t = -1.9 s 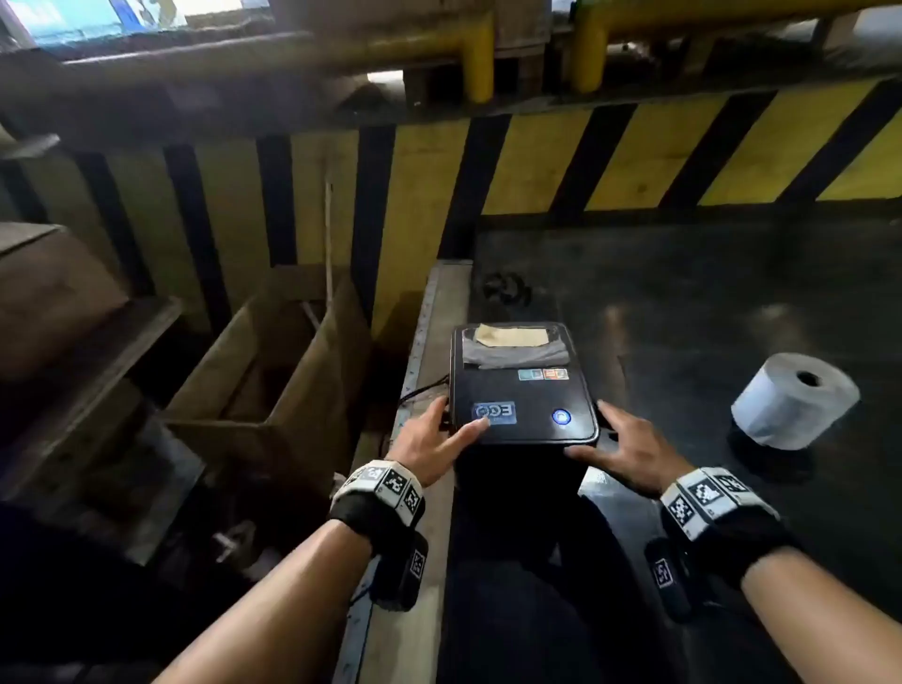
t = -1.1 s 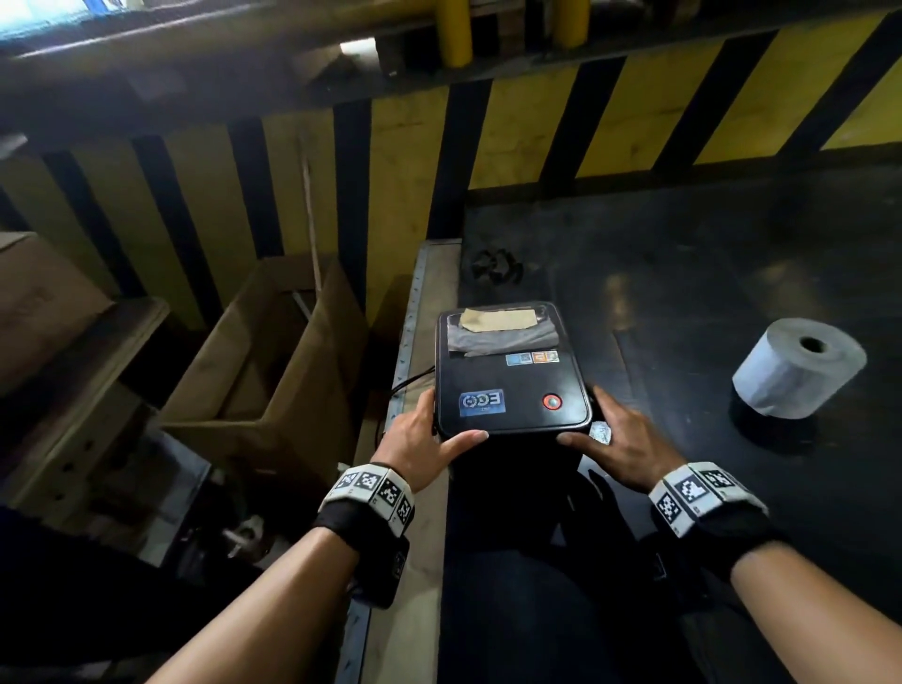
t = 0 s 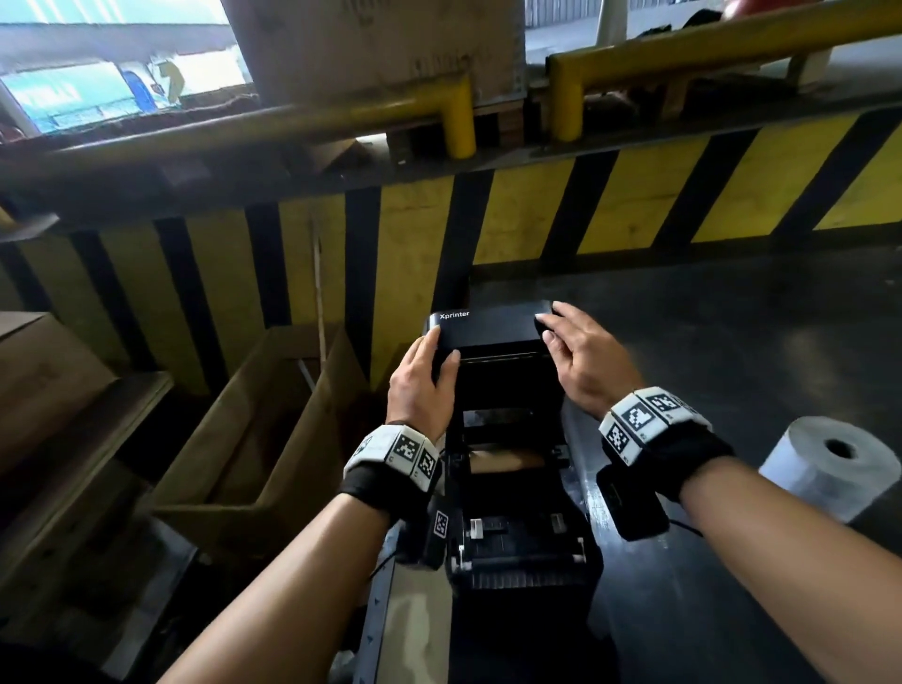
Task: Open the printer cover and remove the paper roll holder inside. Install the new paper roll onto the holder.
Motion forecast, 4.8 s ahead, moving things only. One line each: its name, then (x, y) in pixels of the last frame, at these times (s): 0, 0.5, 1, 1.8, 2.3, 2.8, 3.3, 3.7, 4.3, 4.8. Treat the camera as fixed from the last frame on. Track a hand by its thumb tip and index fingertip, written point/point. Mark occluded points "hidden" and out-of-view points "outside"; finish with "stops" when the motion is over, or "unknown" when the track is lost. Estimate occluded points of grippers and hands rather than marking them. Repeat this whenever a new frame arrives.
black roll holder spindle: (550, 458) (550, 458) (542, 458) (729, 598) (860, 661) outside outside outside outside outside
black holder end plate: hidden hidden (469, 458) (585, 543) (680, 611) (710, 610) (681, 635) hidden hidden hidden
brown cardboard core: (506, 460) (506, 460) (502, 460) (656, 581) (786, 643) (875, 640) (876, 654) (863, 640) (798, 662) outside
left hand: (454, 351)/(436, 324) (456, 382)/(414, 360) (480, 475)/(470, 448) (574, 564)/(579, 563) (686, 612)/(664, 562) (744, 629)/(696, 589) (688, 674)/(665, 623) (796, 655)/(755, 589) (747, 669)/(709, 638) (757, 651)/(715, 626)
right hand: (547, 336)/(539, 317) (561, 385)/(576, 341) (540, 488)/(539, 441) (740, 579)/(735, 556) (849, 639)/(832, 625) outside outside (876, 602)/(873, 597) outside outside

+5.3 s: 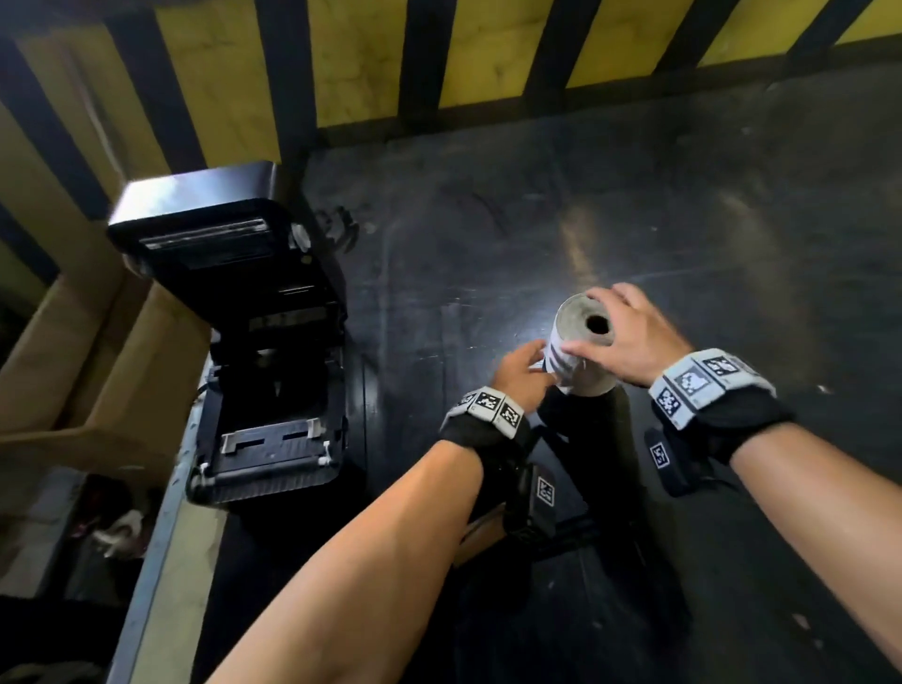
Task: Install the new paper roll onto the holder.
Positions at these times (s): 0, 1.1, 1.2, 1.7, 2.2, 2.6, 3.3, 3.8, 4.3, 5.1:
black roll holder spindle: (585, 533) (585, 533) (585, 533) (585, 533) (585, 533) (585, 533) (585, 533) (585, 533) (588, 549) (561, 508)
white paper roll: (584, 346) (553, 392) (543, 400) (531, 433) (527, 427) (519, 426) (520, 426) (525, 427) (475, 463) (392, 436)
small white tape piece: hidden (571, 414) (563, 425) (546, 446) (544, 432) (535, 419) (630, 442) stops
left hand: (563, 381)/(552, 350) (526, 378)/(510, 348) (528, 384)/(506, 351) (530, 406)/(505, 391) (526, 393)/(499, 370) (508, 389)/(499, 388) (514, 409)/(487, 371) (528, 413)/(496, 372) (465, 452)/(444, 420) (338, 445)/(345, 376)
right hand: (563, 348)/(585, 298) (604, 349)/(593, 334) (587, 368)/(584, 341) (551, 423)/(551, 419) (552, 411)/(550, 414) (551, 411)/(553, 416) (630, 443)/(640, 436) (628, 478)/(641, 467) (627, 533)/(637, 519) (630, 472)/(646, 473)

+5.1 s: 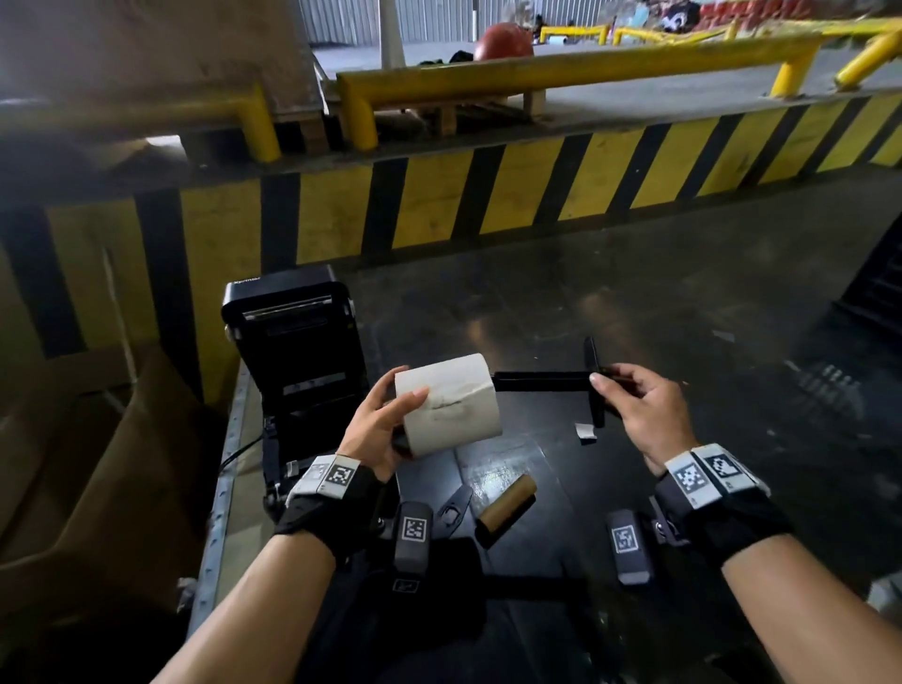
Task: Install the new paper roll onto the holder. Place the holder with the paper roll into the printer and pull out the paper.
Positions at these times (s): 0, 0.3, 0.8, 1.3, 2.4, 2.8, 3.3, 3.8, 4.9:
black roll holder spindle: (564, 381) (541, 392) (502, 423) hidden (505, 453) (475, 419) (390, 395) (319, 431) (320, 345)
black holder end plate: (454, 511) (454, 511) (454, 511) hidden (466, 484) (464, 403) (393, 400) (310, 427) (216, 372)
white paper roll: (448, 403) (426, 398) (449, 423) (514, 461) (545, 444) (523, 416) (449, 398) (383, 429) (279, 362)
left hand: (431, 392)/(416, 367) (403, 386)/(405, 369) (420, 414)/(421, 379) (493, 455)/(480, 422) (458, 494)/(451, 490) (454, 397)/(464, 394) (379, 378)/(391, 382) (321, 398)/(348, 412) (250, 374)/(253, 353)
right hand: (590, 375)/(597, 371) (567, 395)/(572, 386) (498, 417)/(497, 408) (541, 418)/(521, 431) (560, 412)/(544, 419) (547, 388)/(527, 394) (471, 370)/(455, 368) (410, 404)/(396, 396) (326, 332)/(323, 341)

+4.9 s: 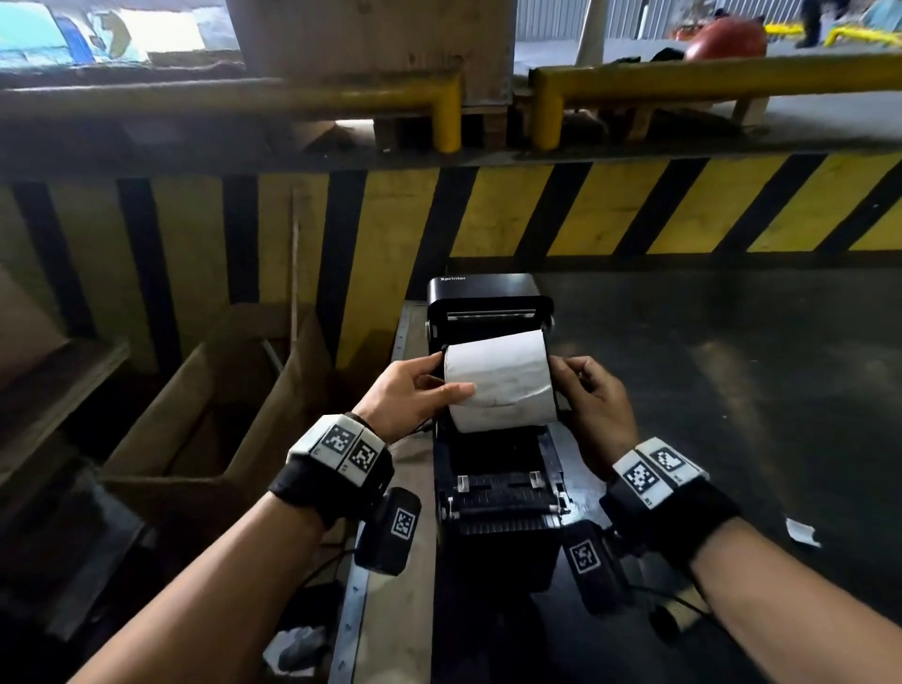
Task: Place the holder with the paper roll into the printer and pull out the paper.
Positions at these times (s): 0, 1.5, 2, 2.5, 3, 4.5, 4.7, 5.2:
black roll holder spindle: (552, 375) (534, 422) stops
black holder end plate: (443, 381) (453, 423) stops
white paper roll: (498, 381) (493, 429) stops
left hand: (475, 390)/(476, 367) (480, 442)/(452, 403) (470, 440)/(457, 441) (473, 452)/(464, 462) (472, 466)/(457, 482) (486, 491)/(479, 479) (486, 489)/(481, 482) (481, 481)/(482, 481)
right hand: (550, 359)/(542, 367) (542, 428)/(529, 412) (523, 441)/(531, 455) (522, 453)/(532, 463) (523, 459)/(531, 468) (527, 468)/(529, 471) (528, 469)/(532, 470) (524, 499)/(531, 488)

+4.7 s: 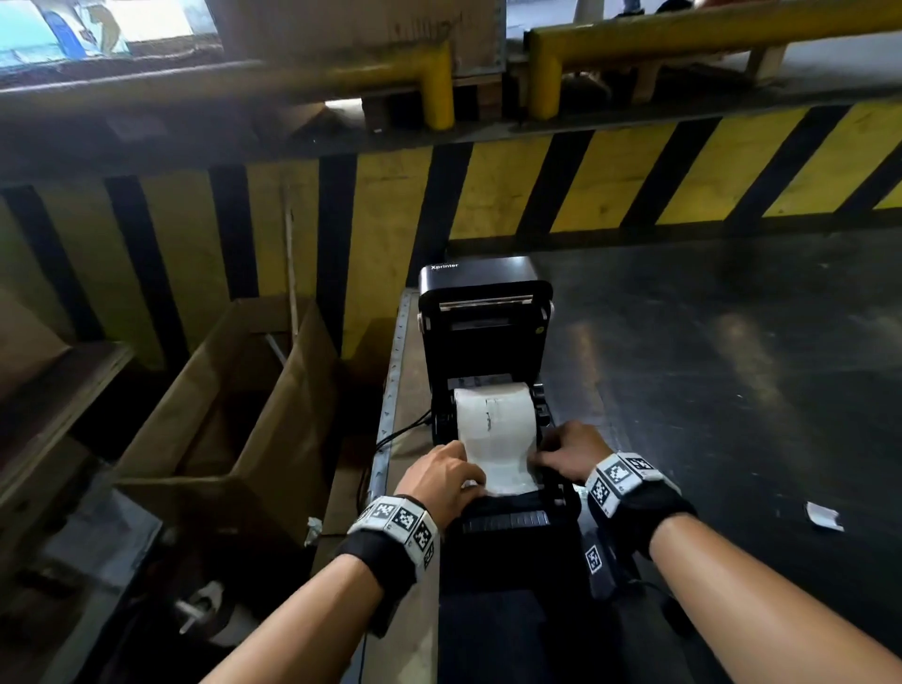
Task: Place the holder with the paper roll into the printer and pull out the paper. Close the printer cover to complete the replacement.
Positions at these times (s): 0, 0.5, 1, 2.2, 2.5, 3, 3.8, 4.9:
black printer cover: (485, 313) (485, 313) (485, 313) (485, 313) (485, 313) (485, 314) (497, 348) (505, 429)
left hand: (487, 486)/(483, 478) (482, 477)/(483, 476) (485, 483)/(481, 479) (490, 579)/(488, 573) (494, 585)/(489, 577) (437, 256)/(408, 245) (458, 346)/(437, 316) (488, 492)/(456, 428)
right hand: (531, 461)/(536, 462) (527, 494)/(535, 482) (534, 486)/(532, 482) (560, 582)/(563, 583) (571, 596)/(560, 579) (548, 274)/(554, 270) (544, 346)/(556, 318) (549, 492)/(568, 432)

